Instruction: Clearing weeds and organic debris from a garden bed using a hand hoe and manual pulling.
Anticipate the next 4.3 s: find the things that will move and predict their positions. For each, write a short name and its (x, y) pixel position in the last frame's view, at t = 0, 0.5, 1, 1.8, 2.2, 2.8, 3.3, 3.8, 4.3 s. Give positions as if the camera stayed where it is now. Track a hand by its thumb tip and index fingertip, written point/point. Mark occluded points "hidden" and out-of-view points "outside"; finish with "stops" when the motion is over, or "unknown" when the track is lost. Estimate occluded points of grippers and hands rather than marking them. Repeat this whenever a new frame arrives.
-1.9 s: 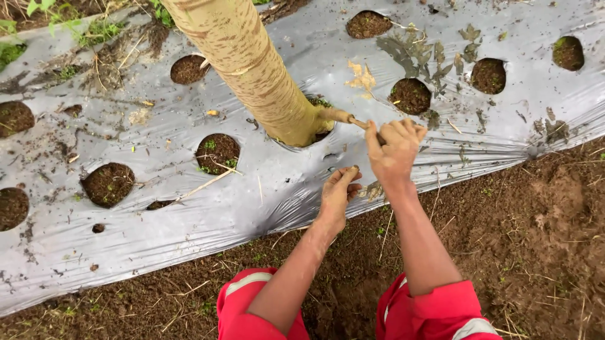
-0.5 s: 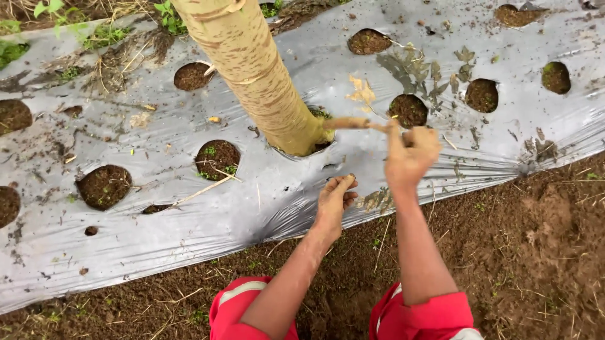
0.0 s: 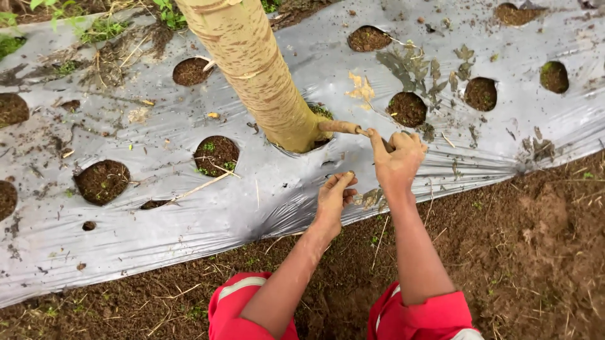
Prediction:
hand hoe with wooden handle: (369, 133) (475, 121) (449, 122) (374, 130) (428, 134) (373, 139) (361, 140) (367, 139) (361, 138)
left hand: (350, 175)/(353, 180) (344, 173)/(345, 180) (306, 166)/(318, 172) (317, 165)/(330, 171) stops
right hand: (372, 133)/(388, 158) (482, 138)/(469, 139) (454, 126)/(444, 147) (379, 133)/(380, 144) (420, 138)/(424, 137) (370, 141)/(376, 149) (363, 143)/(362, 156) (401, 128)/(387, 152) (357, 141)/(355, 165)

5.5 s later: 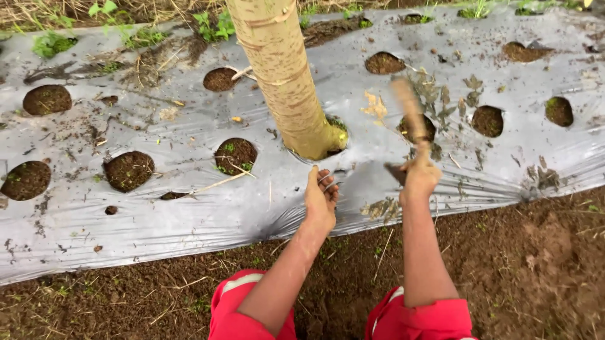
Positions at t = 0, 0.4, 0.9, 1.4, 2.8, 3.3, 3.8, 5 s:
hand hoe with wooden handle: (422, 145) (374, 156) (351, 180) (415, 147) (376, 150) (394, 148) (413, 144) (401, 144)
left hand: (315, 169)/(326, 175) (326, 167)/(332, 173) (327, 165)/(334, 168) (357, 175)/(360, 171) (301, 242)/(324, 223) outside (283, 242)/(257, 235) (338, 201)/(327, 194)
right hand: (422, 140)/(403, 169) (370, 157)/(375, 190) (353, 196)/(365, 197) (429, 151)/(425, 160) (390, 155)/(383, 171) (414, 155)/(398, 170) (437, 153)/(422, 155) (413, 153)/(398, 158)

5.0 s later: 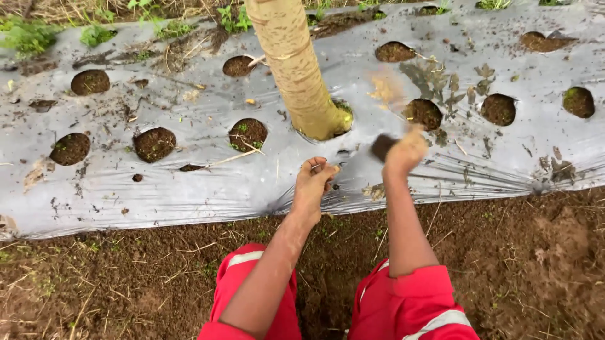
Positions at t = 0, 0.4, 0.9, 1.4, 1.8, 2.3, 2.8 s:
hand hoe with wooden handle: (403, 121) (384, 146) (458, 159) (527, 169) (546, 253) outside outside
left hand: (336, 167)/(326, 162) (361, 170)/(346, 138) (427, 182)/(408, 182) (506, 180)/(493, 182) (504, 209)/(504, 196) (522, 153)/(537, 135) (550, 155)/(552, 129)
right hand: (414, 129)/(400, 135) (409, 130)/(411, 157) (529, 151)/(532, 157) (508, 163)/(496, 163) (563, 242)/(549, 242) outside outside

